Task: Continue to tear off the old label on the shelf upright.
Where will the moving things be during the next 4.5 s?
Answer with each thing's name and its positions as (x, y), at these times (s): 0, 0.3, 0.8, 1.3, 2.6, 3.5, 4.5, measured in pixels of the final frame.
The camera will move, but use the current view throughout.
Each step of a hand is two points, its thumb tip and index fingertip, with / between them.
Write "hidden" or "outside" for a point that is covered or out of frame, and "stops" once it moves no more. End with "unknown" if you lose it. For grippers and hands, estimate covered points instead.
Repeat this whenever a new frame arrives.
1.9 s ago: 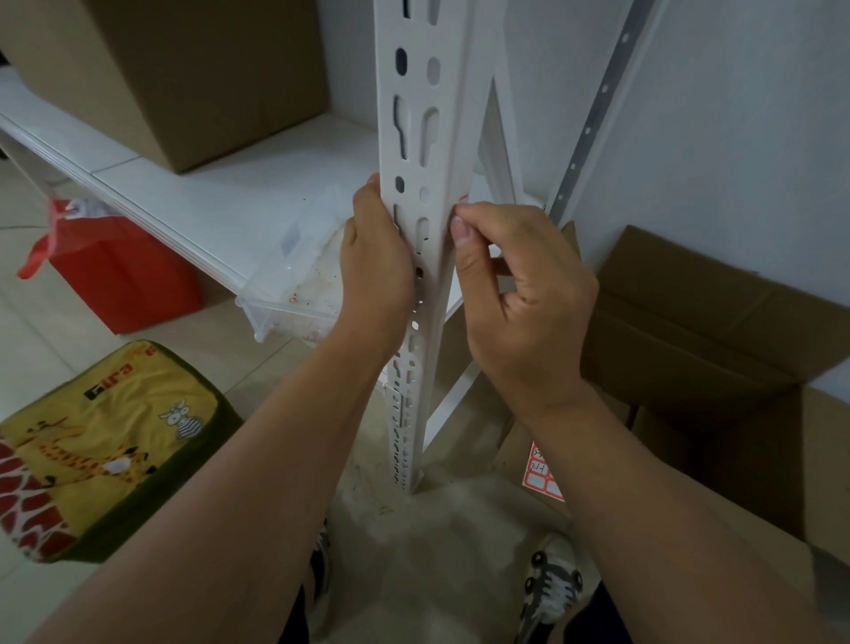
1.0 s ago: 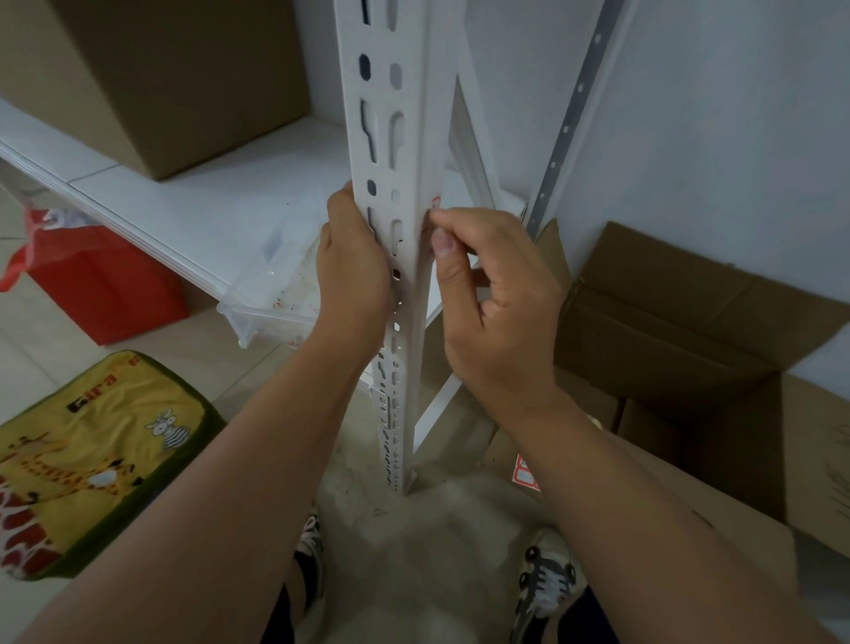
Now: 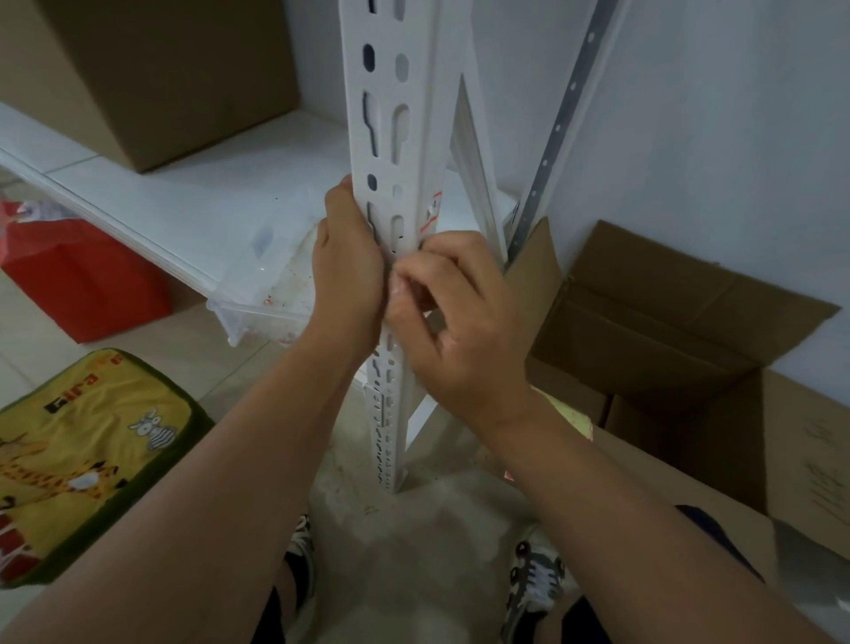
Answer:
small torn label scrap: hidden hidden (437, 203) (435, 211) (450, 232) hidden hidden
left hand: (345, 188)/(392, 216) (345, 182)/(399, 201) (345, 183)/(401, 203) (344, 184)/(400, 199) (441, 228)/(431, 208) (413, 218)/(432, 232) (328, 253)/(314, 243)
right hand: (405, 275)/(407, 275) (454, 226)/(455, 196) (441, 208)/(444, 202) (444, 211)/(443, 214) (522, 219)/(453, 244) (547, 223)/(441, 236) (469, 235)/(469, 261)

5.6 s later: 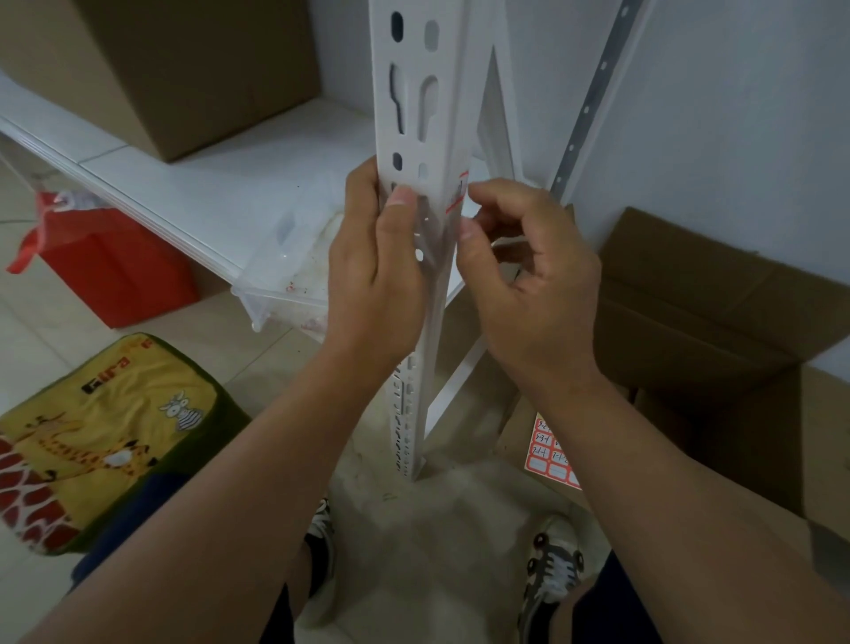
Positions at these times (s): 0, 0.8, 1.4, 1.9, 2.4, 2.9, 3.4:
left hand: (396, 197)/(409, 175) (440, 198)/(410, 148) (455, 171)/(339, 79) (450, 171)/(338, 81) (455, 171)/(345, 74) (458, 167)/(351, 75) (435, 200)/(358, 115)
right hand: (467, 215)/(466, 186) (499, 204)/(488, 183) (550, 201)/(472, 207) (552, 206)/(471, 207) (552, 212)/(473, 214) (551, 219)/(476, 217) (492, 201)/(487, 170)

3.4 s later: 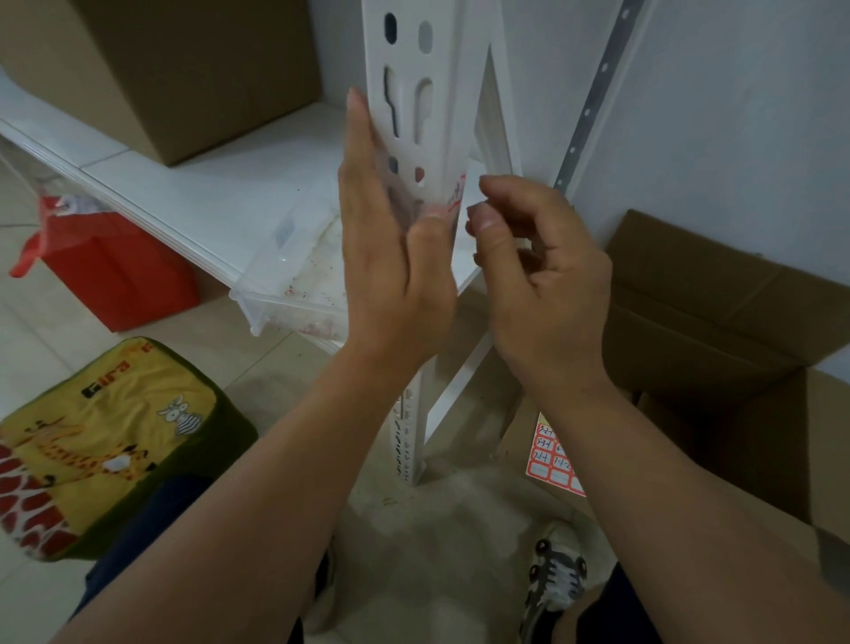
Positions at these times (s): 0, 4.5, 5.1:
left hand: (432, 203)/(354, 118) (401, 203)/(387, 146) (408, 202)/(400, 131)
right hand: (490, 205)/(484, 173) (469, 211)/(466, 198) (462, 189)/(465, 197)

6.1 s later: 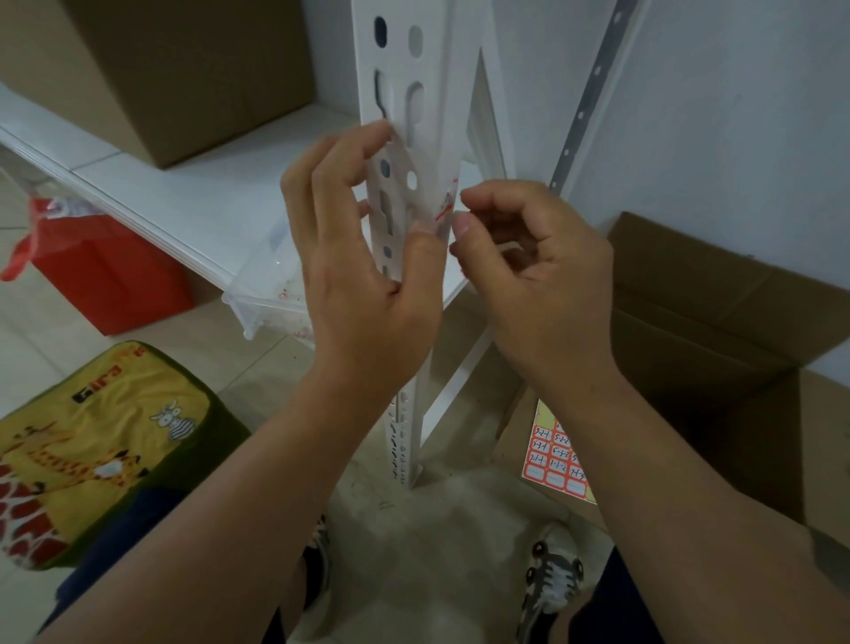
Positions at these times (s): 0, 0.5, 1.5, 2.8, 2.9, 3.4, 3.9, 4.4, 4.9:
small torn label scrap: hidden (446, 196) (468, 209) hidden hidden hidden hidden hidden hidden
left hand: (429, 216)/(381, 146) (408, 213)/(368, 139) (449, 211)/(432, 182) (331, 166)/(339, 241) (315, 174)/(326, 226) (334, 248)/(317, 235) (345, 166)/(392, 187) (370, 174)/(426, 180) (366, 174)/(418, 178)
right hand: (462, 204)/(454, 190) (453, 186)/(459, 187) (492, 220)/(467, 220) (484, 232)/(472, 232) (482, 227)/(482, 237) (470, 236)/(460, 236) (457, 224)/(452, 210) (453, 212)/(450, 214) (445, 220)/(444, 223)

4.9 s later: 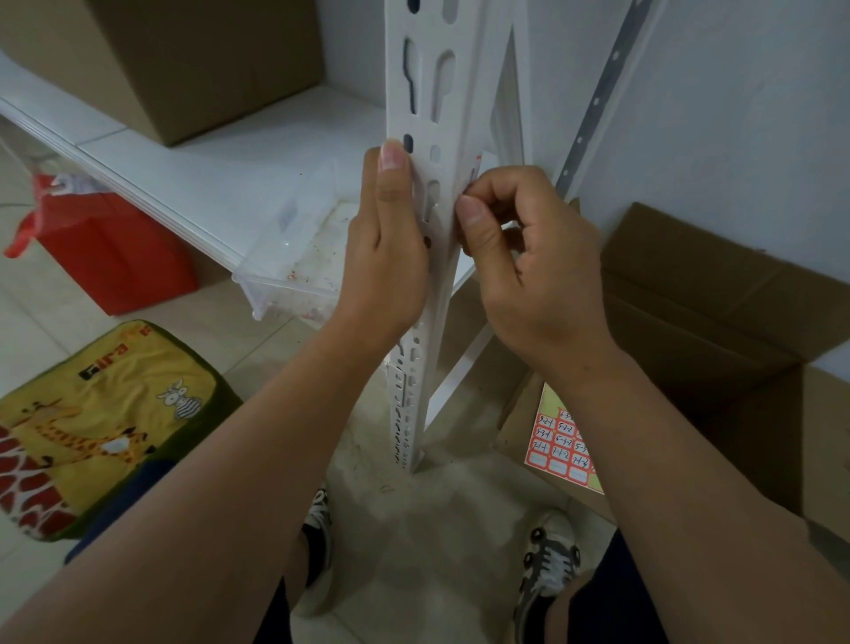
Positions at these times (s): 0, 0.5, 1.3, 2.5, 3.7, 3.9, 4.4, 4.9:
left hand: (387, 150)/(436, 157) (387, 156)/(424, 159) (389, 154)/(420, 166) (399, 150)/(427, 162) (394, 151)/(426, 157) (394, 151)/(426, 162) stops

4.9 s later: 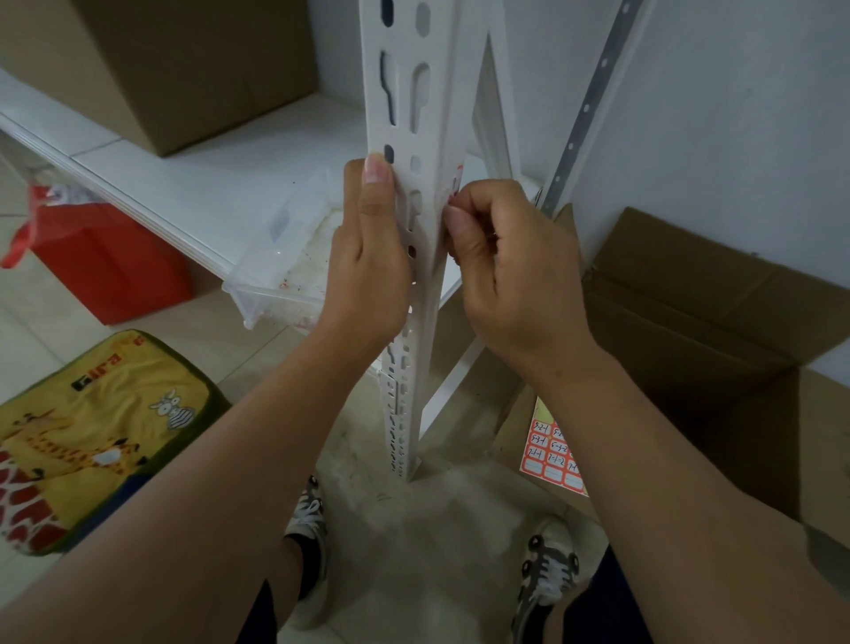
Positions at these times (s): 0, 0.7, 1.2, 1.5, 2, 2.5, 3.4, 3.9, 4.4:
right hand: (453, 209)/(452, 212) (458, 198)/(457, 201) (455, 196)/(453, 205) (458, 196)/(454, 206) (455, 202)/(449, 209) (456, 196)/(452, 208) stops

